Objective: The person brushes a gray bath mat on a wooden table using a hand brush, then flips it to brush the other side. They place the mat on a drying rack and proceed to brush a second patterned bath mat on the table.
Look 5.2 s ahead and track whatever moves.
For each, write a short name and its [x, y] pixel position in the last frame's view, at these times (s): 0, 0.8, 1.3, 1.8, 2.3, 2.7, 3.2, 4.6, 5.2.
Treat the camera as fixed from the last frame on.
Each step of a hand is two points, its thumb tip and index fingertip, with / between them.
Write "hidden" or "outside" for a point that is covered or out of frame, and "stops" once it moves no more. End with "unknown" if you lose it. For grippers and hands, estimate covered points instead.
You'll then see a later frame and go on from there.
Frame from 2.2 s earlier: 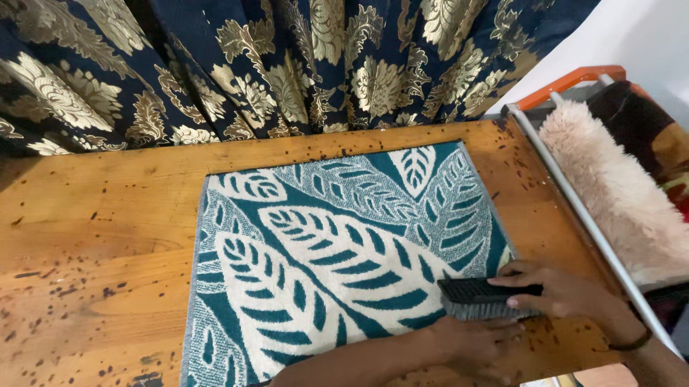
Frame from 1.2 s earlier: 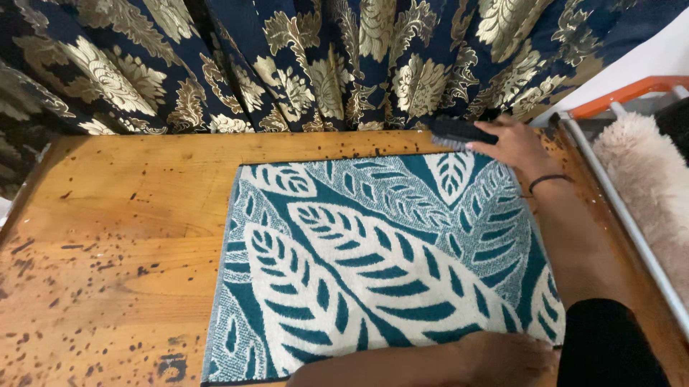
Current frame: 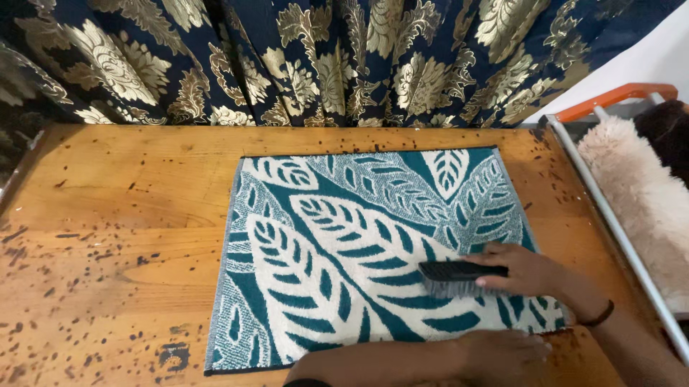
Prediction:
black hand brush with gray bristles: [461, 276] [431, 134] [457, 195] [445, 262] [412, 177] [405, 129] [416, 220] [360, 133] [344, 290]
left hand: outside/[541, 373] [528, 373]/[537, 351] [466, 327]/[452, 278] [442, 355]/[442, 311] [441, 350]/[445, 309] [444, 352]/[442, 306] [376, 317]/[324, 250] [361, 334]/[302, 257] [323, 336]/[254, 272]
right hand: [479, 280]/[462, 258] [436, 149]/[446, 126] [467, 217]/[468, 182] [464, 272]/[456, 247] [426, 186]/[422, 173] [410, 141]/[422, 120] [431, 245]/[430, 205] [365, 142]/[379, 118] [367, 305]/[358, 262]

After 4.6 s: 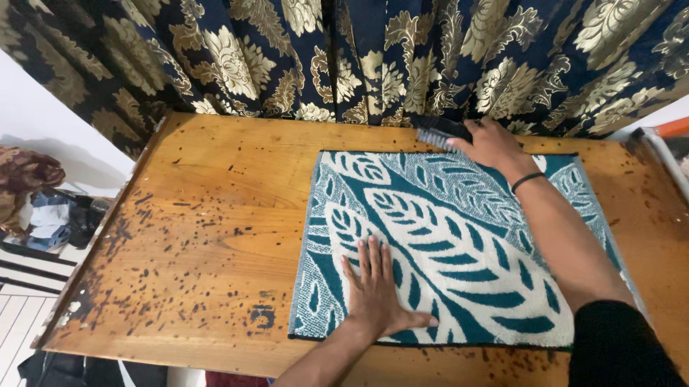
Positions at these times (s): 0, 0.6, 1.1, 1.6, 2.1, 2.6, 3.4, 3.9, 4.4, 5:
black hand brush with gray bristles: [445, 133] [420, 283] [405, 247] [402, 146] [396, 183] [369, 292] [373, 147] [367, 204] [337, 292] [334, 188]
left hand: [436, 327]/[381, 246] [397, 323]/[335, 254] [400, 331]/[334, 257] [400, 332]/[333, 258] [384, 324]/[315, 265] [375, 338]/[297, 277] [377, 343]/[307, 276] [368, 331]/[302, 276] [365, 331]/[277, 291] [365, 329]/[278, 290]
right hand: [450, 143]/[466, 121] [444, 301]/[436, 258] [426, 262]/[420, 231] [415, 151]/[421, 141] [414, 205]/[422, 175] [395, 309]/[381, 270] [386, 156]/[389, 135] [391, 227]/[388, 193] [363, 306]/[355, 273] [354, 200]/[354, 177]

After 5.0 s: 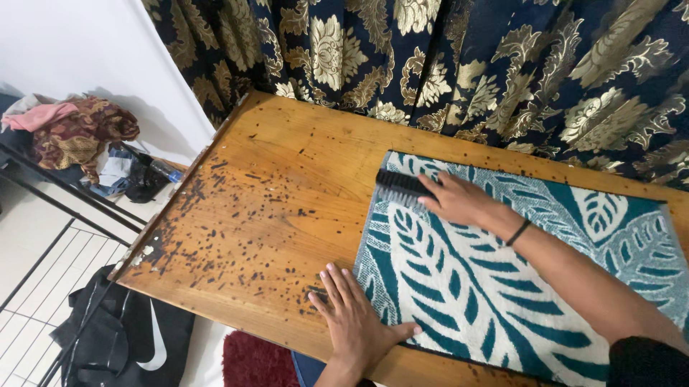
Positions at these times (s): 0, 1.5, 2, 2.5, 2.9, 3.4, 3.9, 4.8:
black hand brush with gray bristles: [405, 187] [390, 317] [406, 184] [435, 136] [435, 256] [426, 334] [432, 234] [502, 266]
left hand: [421, 329]/[339, 272] [376, 340]/[345, 276] [374, 339]/[343, 277] [374, 339]/[341, 279] [412, 339]/[359, 271] [409, 359]/[362, 267] [418, 365]/[362, 267] [459, 367]/[402, 273]
right hand: [424, 202]/[424, 181] [420, 332]/[408, 295] [426, 198]/[424, 178] [445, 154]/[451, 132] [464, 278]/[445, 245] [461, 349]/[441, 321] [461, 247]/[447, 228] [534, 290]/[512, 248]

